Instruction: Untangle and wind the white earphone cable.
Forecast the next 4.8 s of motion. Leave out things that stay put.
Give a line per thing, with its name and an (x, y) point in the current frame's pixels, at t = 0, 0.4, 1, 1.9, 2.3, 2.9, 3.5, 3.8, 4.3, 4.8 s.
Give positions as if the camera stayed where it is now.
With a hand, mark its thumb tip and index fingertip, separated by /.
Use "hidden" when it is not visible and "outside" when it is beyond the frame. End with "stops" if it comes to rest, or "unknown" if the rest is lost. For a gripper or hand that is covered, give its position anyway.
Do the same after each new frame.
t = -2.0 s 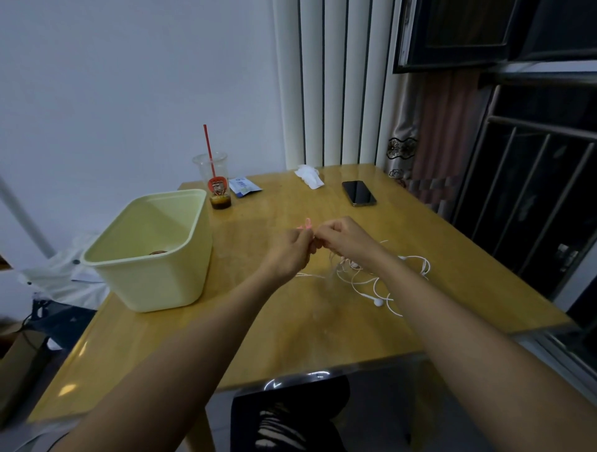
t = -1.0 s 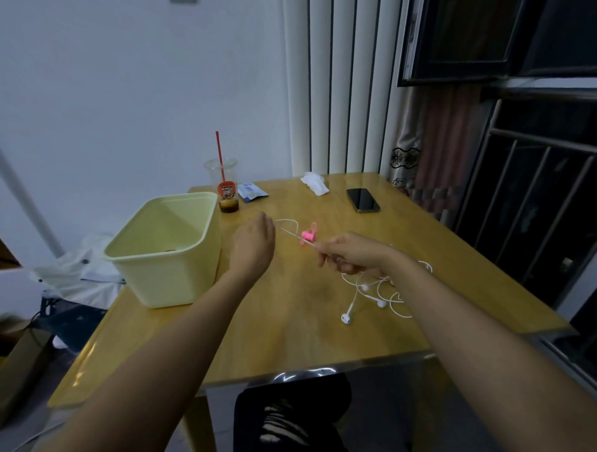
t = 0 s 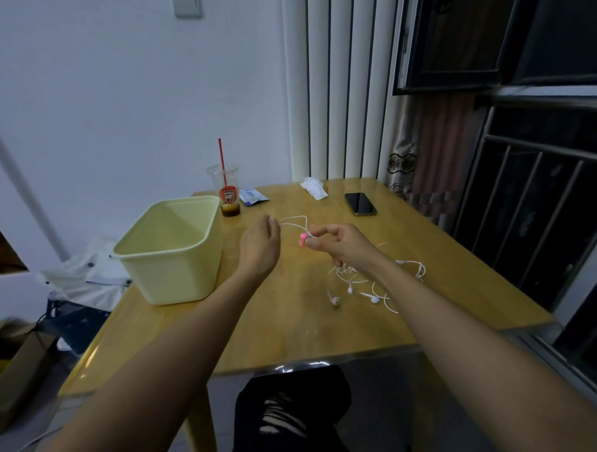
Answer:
white wired earphones: (297, 226) (302, 223) (295, 232) (294, 225) (306, 241) (302, 240) (305, 244) (300, 243) (296, 251) (292, 259)
left hand: (271, 215)/(274, 232) (277, 215)/(281, 232) (275, 206)/(280, 224) (284, 202)/(307, 208) (305, 231)/(307, 252) (288, 220)/(293, 230) (292, 220)/(303, 236) (289, 222)/(299, 239) (291, 226)/(302, 232) (294, 240)/(292, 248)
right hand: (305, 238)/(305, 237) (325, 221)/(311, 224) (328, 238)/(324, 240) (301, 233)/(293, 250) (309, 230)/(313, 248) (309, 235)/(299, 240) (310, 233)/(305, 238) (307, 230)/(296, 240) (294, 237)/(304, 252) (292, 242)/(300, 251)

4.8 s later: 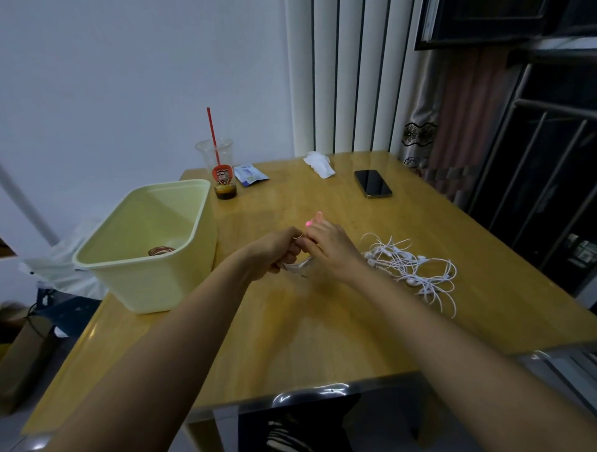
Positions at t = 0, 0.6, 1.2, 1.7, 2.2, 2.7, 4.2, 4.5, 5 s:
white wired earphones: (298, 258) (260, 225) (283, 221) (287, 226) (288, 226) (296, 229) (294, 232) (295, 234) (309, 241)
pink magnetic cable tie: (310, 224) (311, 226) (310, 226) (305, 224) (303, 225) (309, 228) (313, 231) (310, 230) (322, 233)
pink magnetic cable ties: (318, 217) (314, 225) (314, 225) (309, 221) (312, 225) (319, 222) hidden (345, 217) (345, 217)
left hand: (299, 235)/(298, 247) (249, 220)/(261, 223) (281, 214)/(291, 226) (301, 222)/(304, 229) (298, 227)/(303, 229) (305, 230)/(312, 230) (302, 221)/(308, 235) (302, 221)/(306, 236) (302, 228)/(307, 245)
right hand: (297, 238)/(307, 248) (308, 230)/(307, 217) (306, 225)/(315, 224) (307, 229)/(311, 217) (301, 229)/(302, 221) (305, 226)/(307, 226) (326, 220)/(322, 216) (308, 226)/(312, 229) (310, 237)/(309, 234)

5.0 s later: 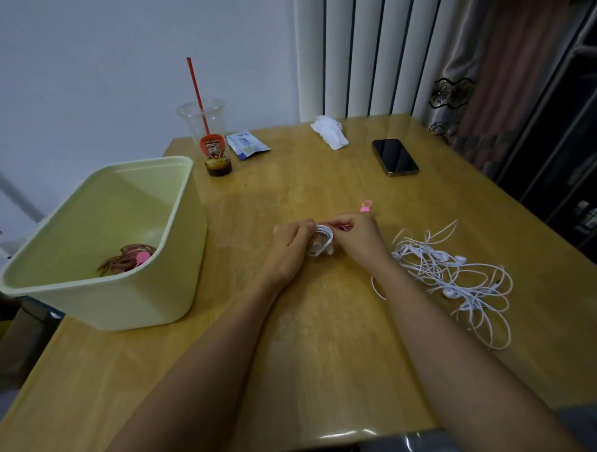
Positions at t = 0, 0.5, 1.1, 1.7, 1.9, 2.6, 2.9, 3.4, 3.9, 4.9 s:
white wired earphones: (320, 240) (317, 236) (317, 230) (311, 227) (307, 228) (313, 230) (306, 232) (311, 231) (311, 236) (314, 238)
pink magnetic cable tie: (336, 226) (338, 231) (325, 222) (310, 210) (311, 215) (307, 209) (301, 210) (310, 206) (308, 209) (318, 213)
left hand: (311, 221)/(318, 246) (306, 220)/(305, 246) (324, 220)/(322, 218) (309, 206)/(304, 218) (308, 203)/(304, 214) (312, 200)/(311, 212) (305, 202)/(303, 213) (314, 203)/(316, 214) (307, 201)/(316, 214) (317, 219)/(318, 222)
right hand: (321, 229)/(318, 226) (310, 234)/(312, 239) (323, 217)/(319, 226) (330, 208)/(321, 210) (318, 220)/(312, 211) (314, 211)/(322, 207) (309, 215)/(317, 209) (308, 208)/(309, 203) (319, 221)/(309, 218) (321, 213)/(325, 204)

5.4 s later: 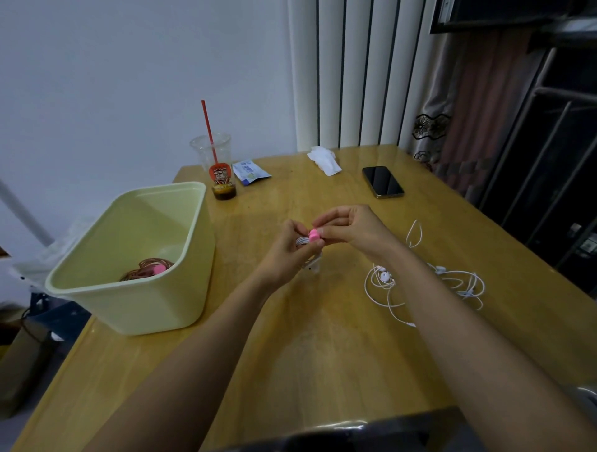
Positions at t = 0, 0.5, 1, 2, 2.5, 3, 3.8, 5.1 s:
white wired earphones: (310, 252) (318, 249) (279, 231) hidden hidden hidden hidden hidden
white wired earphones: (420, 268) (420, 268) (420, 268) (401, 276) (410, 265) (388, 267) (351, 277) (374, 283)
tangled white wired earphones: (461, 287) (461, 287) (461, 287) (461, 287) (446, 300) (433, 297) (428, 311) (441, 329)
pink magnetic cable tie: (314, 234) (319, 228) (273, 201) hidden hidden hidden hidden hidden
left hand: (322, 239)/(309, 234) (321, 228)/(325, 241) (277, 201)/(284, 221) (355, 265)/(356, 265) (385, 255)/(381, 259) (346, 226)/(359, 226) (298, 259)/(308, 259) (372, 280)/(365, 275)
right hand: (315, 235)/(314, 226) (317, 229)/(320, 218) (300, 241)/(283, 234) (420, 241)/(412, 241) (440, 251)/(435, 245) (436, 256)/(435, 228) (392, 283)/(387, 252) (377, 289)/(378, 283)

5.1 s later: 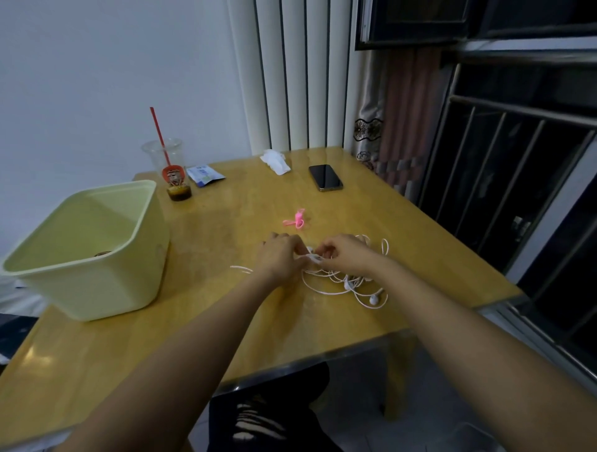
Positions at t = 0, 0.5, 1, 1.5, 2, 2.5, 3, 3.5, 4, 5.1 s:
white wired earphones: (312, 258) (314, 240) (294, 233) (285, 211) (286, 239) (265, 226) (286, 243) (270, 231) (287, 238) (252, 230)
tangled white wired earphones: (356, 281) (359, 277) (342, 281) stops
left hand: (309, 254)/(304, 251) (258, 218)/(257, 217) (255, 207)/(257, 210) (233, 206)/(239, 217) (261, 219)/(273, 231) (190, 229)/(202, 233) (278, 224)/(282, 223) (201, 224)/(209, 233) (288, 233)/(295, 234) (198, 204)/(213, 210)
right hand: (313, 261)/(315, 257) (346, 237)/(345, 235) (311, 237)/(316, 243) (304, 201)/(296, 206) (285, 228)/(293, 234) (309, 222)/(304, 236) (279, 225)/(281, 232) (304, 235)/(302, 247) (282, 231)/(289, 247) (276, 246)/(274, 259)

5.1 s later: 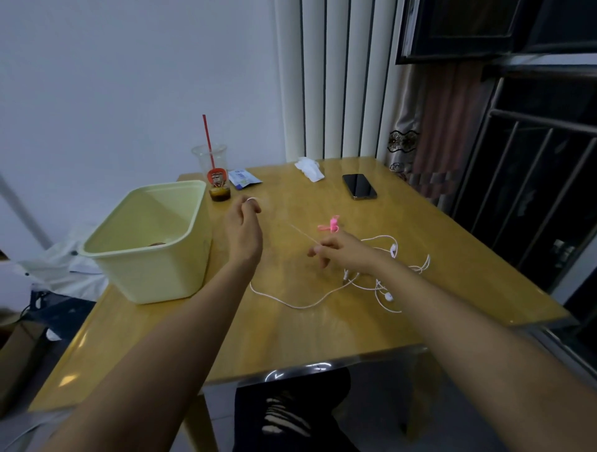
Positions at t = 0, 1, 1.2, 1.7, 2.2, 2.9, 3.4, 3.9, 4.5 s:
white wired earphones: (294, 231) (290, 297) (292, 300) (307, 307) (325, 231) (321, 266) (299, 219) (292, 244) (313, 244)
tangled white wired earphones: (387, 273) (387, 273) (387, 273) (387, 273) (387, 273) (387, 273) (387, 273) (399, 288) (457, 265)
left hand: (247, 204)/(260, 211) (271, 209)/(284, 209) (279, 208)/(291, 211) (277, 249)/(254, 235) (299, 219)/(313, 231) (318, 225)/(319, 207) (264, 221)/(275, 215) (274, 209)/(291, 202) (320, 220)/(324, 233)
right hand: (314, 249)/(311, 260) (356, 240)/(351, 240) (351, 243)/(344, 231) (349, 300)/(343, 294) (344, 244)/(345, 249) (327, 219)/(325, 236) (341, 227)/(338, 239) (359, 275)/(358, 257) (334, 230)/(326, 236)

